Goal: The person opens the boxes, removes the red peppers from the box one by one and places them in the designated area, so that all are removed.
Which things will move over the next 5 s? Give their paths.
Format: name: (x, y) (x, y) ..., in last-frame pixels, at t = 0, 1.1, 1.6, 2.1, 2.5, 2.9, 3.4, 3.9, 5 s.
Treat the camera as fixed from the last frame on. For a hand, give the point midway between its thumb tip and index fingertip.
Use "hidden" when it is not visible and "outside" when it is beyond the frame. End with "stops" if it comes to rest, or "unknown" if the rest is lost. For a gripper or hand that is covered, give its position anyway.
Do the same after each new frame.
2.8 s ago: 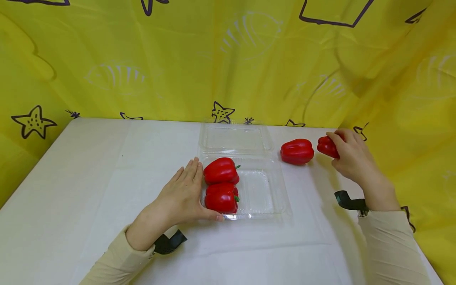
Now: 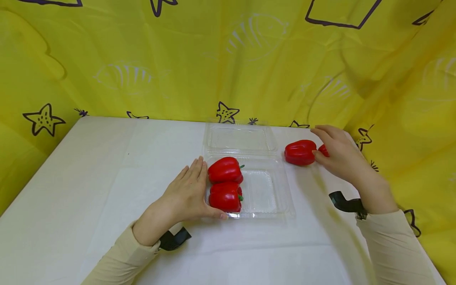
red bell pepper: (226, 197) (226, 197) (226, 197) (226, 197) (225, 197) (225, 197) (229, 197) (230, 197) (243, 198)
right hand: (316, 142) (270, 158) (249, 174) (232, 191) (227, 197) (227, 199) (227, 197) (227, 198) (238, 199)

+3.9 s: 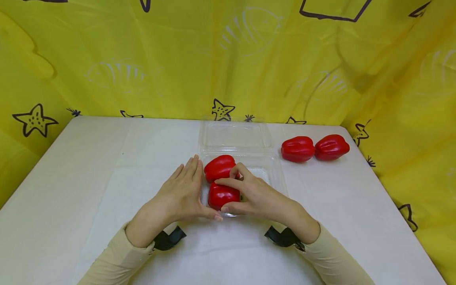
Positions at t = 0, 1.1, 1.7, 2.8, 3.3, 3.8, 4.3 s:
red bell pepper: (225, 196) (239, 197) (251, 193) (259, 188) (266, 182) (271, 176) (284, 169)
right hand: (222, 197) (234, 198) (246, 196) (255, 189) (261, 182) (268, 177) (280, 171)

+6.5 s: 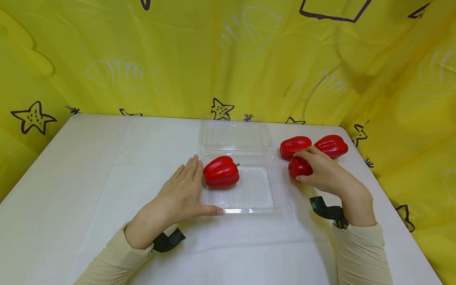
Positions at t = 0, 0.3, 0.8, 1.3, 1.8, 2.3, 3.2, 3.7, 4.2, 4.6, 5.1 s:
red bell pepper: (221, 172) (221, 172) (221, 172) (221, 172) (221, 172) (221, 172) (221, 172) (221, 172) (220, 173) (223, 174) (229, 180)
right hand: (298, 168) (298, 171) (296, 176) (297, 176) (299, 175) (291, 169) (247, 167) (233, 174) (223, 177) (221, 179) (224, 180)

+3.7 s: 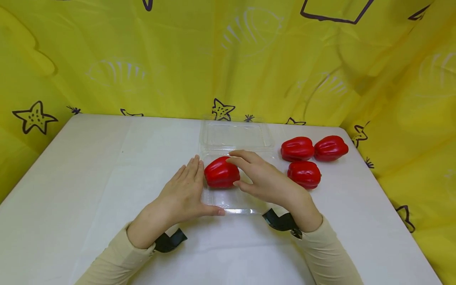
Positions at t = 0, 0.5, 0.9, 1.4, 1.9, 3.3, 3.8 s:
red bell pepper: (222, 173) (221, 173) (224, 174) (230, 180) (232, 178) (247, 167) (259, 159)
right hand: (235, 174) (224, 177) (222, 179) (225, 181) (227, 180) (245, 168) (258, 161)

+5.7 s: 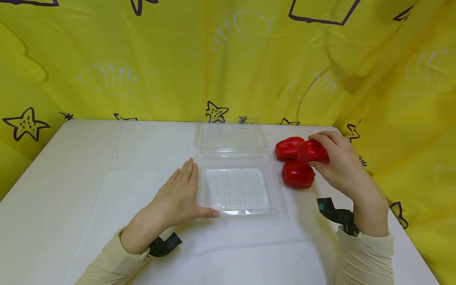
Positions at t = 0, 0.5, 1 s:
red bell pepper: (314, 152) (326, 155) hidden
right hand: (315, 152) (327, 155) unknown

